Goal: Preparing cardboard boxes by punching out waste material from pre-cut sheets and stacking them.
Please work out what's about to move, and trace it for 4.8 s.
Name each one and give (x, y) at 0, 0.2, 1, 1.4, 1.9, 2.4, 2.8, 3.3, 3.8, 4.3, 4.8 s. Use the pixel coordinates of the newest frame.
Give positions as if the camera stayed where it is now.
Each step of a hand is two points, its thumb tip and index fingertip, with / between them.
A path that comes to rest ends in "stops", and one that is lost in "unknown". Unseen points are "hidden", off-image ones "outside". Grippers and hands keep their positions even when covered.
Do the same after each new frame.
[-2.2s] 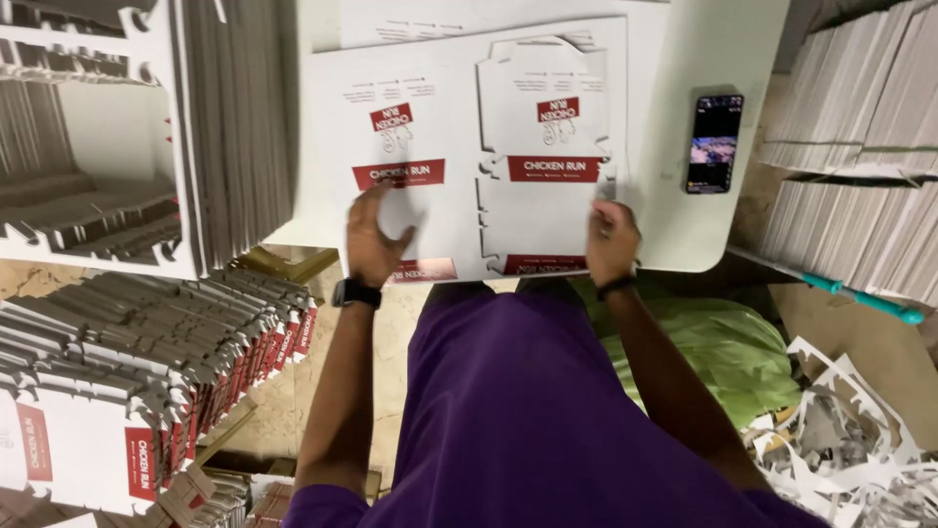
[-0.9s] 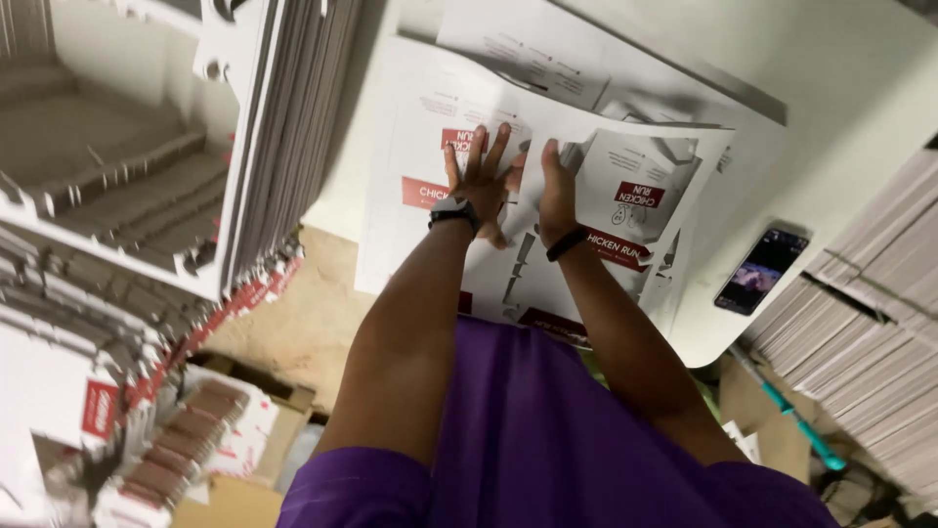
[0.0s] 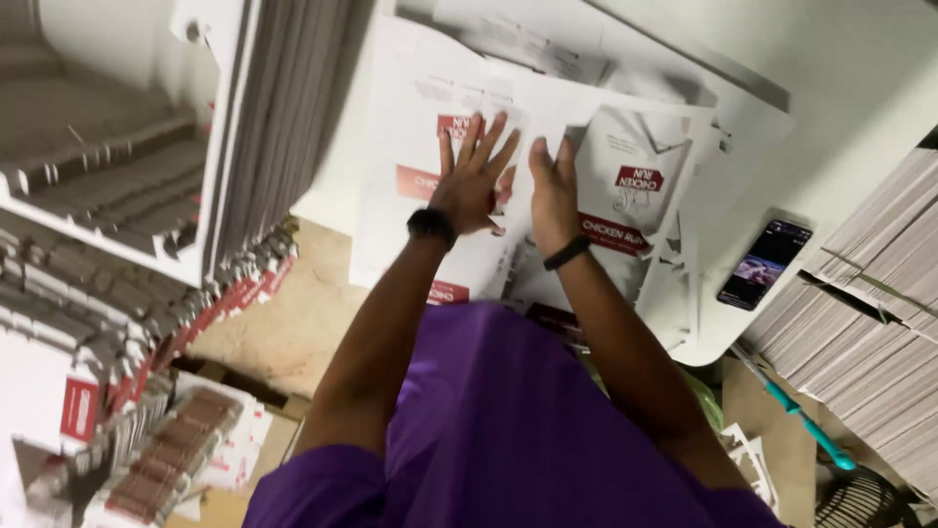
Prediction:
white die-cut cardboard sheet frame: (528, 202) (516, 203) (528, 214) (529, 212) (522, 219) (513, 209) (497, 195) (503, 183) (497, 202) (528, 216) (525, 211)
left hand: (501, 236)/(520, 133) (424, 125)/(395, 82) (407, 98)/(388, 93) (412, 120)/(395, 115) (411, 119)/(390, 114) (404, 159)/(398, 155) (371, 116)/(382, 163) (366, 134)/(365, 187) (361, 195)/(331, 173) (383, 233)/(368, 226) (374, 239)/(357, 233)
right hand: (543, 134)/(542, 124) (538, 136)/(534, 128) (399, 130)/(418, 174) (418, 143)/(415, 164) (406, 133)/(415, 172) (399, 198)/(409, 213) (390, 190)/(393, 201) (403, 192)/(406, 208) (379, 186)/(395, 201) (388, 245)/(404, 255) (379, 267)/(400, 260)

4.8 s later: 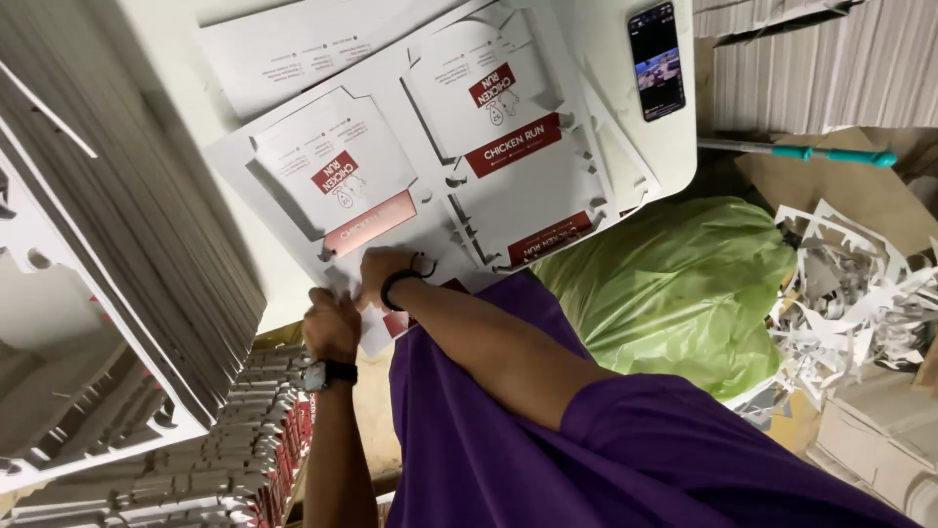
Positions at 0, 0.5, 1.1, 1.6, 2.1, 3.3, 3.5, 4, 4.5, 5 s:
white die-cut cardboard sheet frame: (437, 179) (444, 179) (435, 185) (432, 183) (420, 174) (412, 176) (417, 171) (406, 182) (404, 185) (396, 188)
left hand: (347, 296)/(331, 303) (375, 314)/(359, 323) (379, 317)/(362, 327) (379, 321)/(368, 334) (367, 294)/(376, 302) (408, 283)/(415, 283) (413, 282)/(424, 291) (392, 297)/(409, 303) (366, 306)/(364, 311) (345, 316)/(348, 327)
right hand: (360, 313)/(373, 296) (347, 312)/(371, 300) (350, 334)/(378, 321) (361, 327)/(379, 317) (388, 308)/(415, 297) (415, 292)/(425, 284) (422, 287)/(431, 278) (402, 296)/(416, 288) (338, 324)/(370, 316) (336, 331)/(364, 325)

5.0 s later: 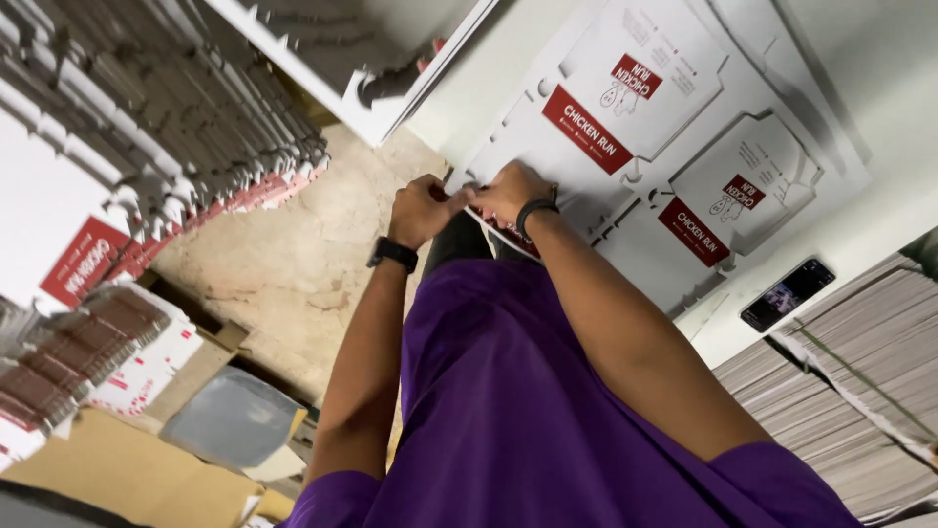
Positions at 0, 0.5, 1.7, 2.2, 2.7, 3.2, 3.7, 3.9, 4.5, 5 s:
white die-cut cardboard sheet frame: (648, 179) (650, 182) (625, 174) (616, 171) (650, 182) (650, 185) (652, 185) stops
left hand: (472, 193)/(448, 198) (481, 190)/(465, 210) (541, 248)/(615, 184) (550, 246)/(616, 183) (547, 248)/(611, 190) (530, 141)/(581, 67) (533, 136)/(577, 90) (524, 105)/(567, 74) (536, 102)/(568, 72) (544, 106)/(575, 73)
right hand: (464, 198)/(484, 220) (490, 199)/(496, 205) (569, 261)/(528, 263) (559, 257)/(523, 265) (589, 276)/(546, 300) (587, 270)/(542, 287) (582, 270)/(543, 279) stops

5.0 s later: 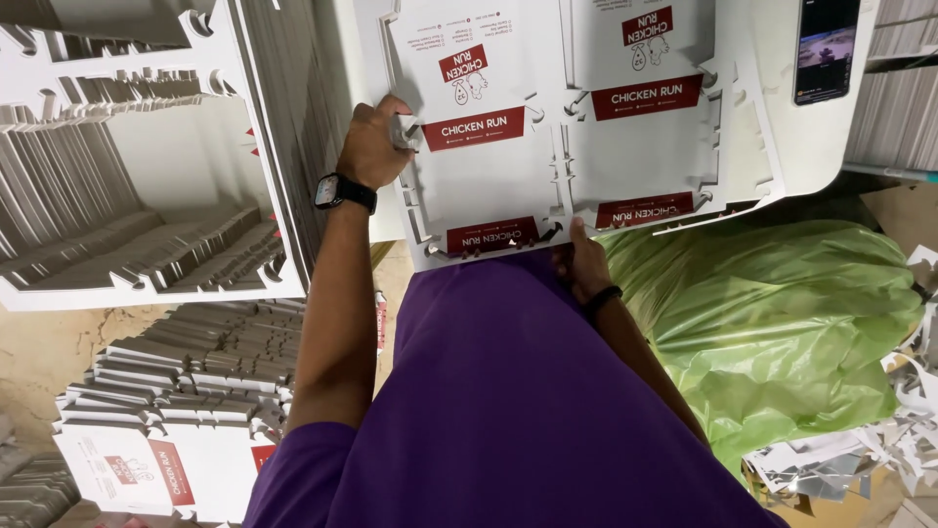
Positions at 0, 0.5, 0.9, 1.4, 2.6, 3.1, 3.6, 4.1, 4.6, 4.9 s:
white die-cut cardboard sheet frame: (557, 111) (558, 110) (557, 106) (559, 105) (658, 82) (624, 136) (336, 231) (7, 143) outside (4, 73)
left hand: (411, 153)/(406, 114) (411, 151)/(406, 113) (408, 157)/(411, 113) (408, 150)/(416, 122) (452, 127)/(471, 55) (355, 274)/(358, 281) outside/(118, 526) outside (4, 365)/outside (26, 346)/(10, 340)
right hand: (580, 217)/(558, 251) (579, 216)/(558, 249) (579, 215)/(556, 248) (683, 157)/(692, 171) (836, 54)/(833, 1) (868, 25)/outside outside outside outside outside

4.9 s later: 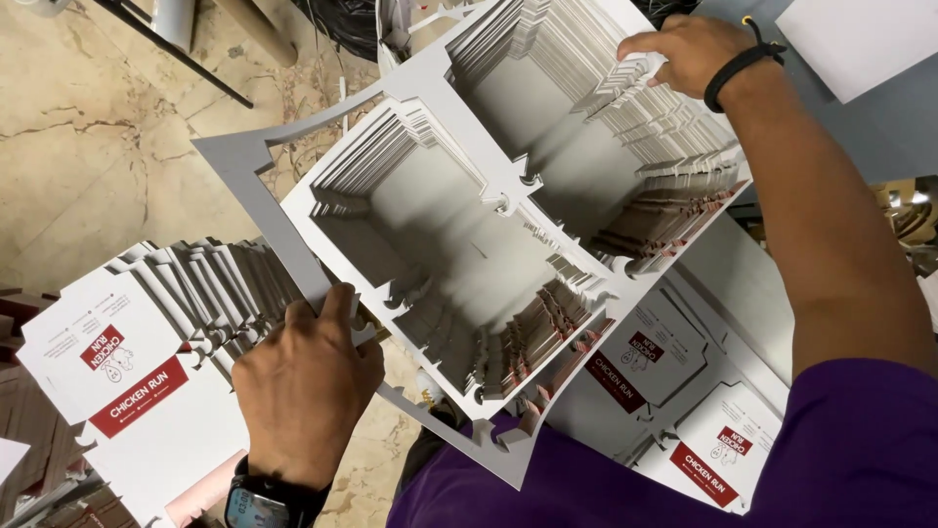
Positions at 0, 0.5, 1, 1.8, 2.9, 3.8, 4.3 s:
left hand: (358, 331)/(341, 306) (372, 326)/(356, 298) (393, 329)/(370, 288) (408, 320)/(380, 284) (395, 327)/(378, 274) (389, 317)/(382, 284) (415, 321)/(380, 288)
right hand: (654, 76)/(625, 56) (649, 84)/(622, 61) (648, 93)/(622, 62) (649, 93)/(632, 57) (670, 68)/(642, 42) (645, 97)/(627, 59) (647, 95)/(628, 60)

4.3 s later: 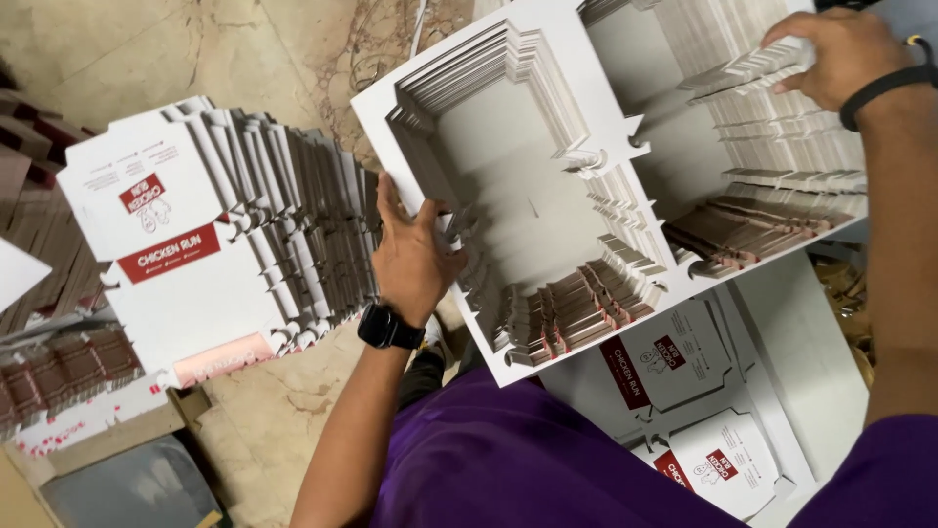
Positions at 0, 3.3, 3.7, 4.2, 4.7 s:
left hand: (464, 256)/(441, 211) (451, 252)/(439, 208) (487, 218)/(428, 141) (467, 53)/(455, 15) (457, 45)/(468, 43)
right hand: (778, 86)/(773, 40) (771, 83)/(761, 45) (793, 82)/(797, 21) (607, 101)/(667, 17) (534, 54)/outside

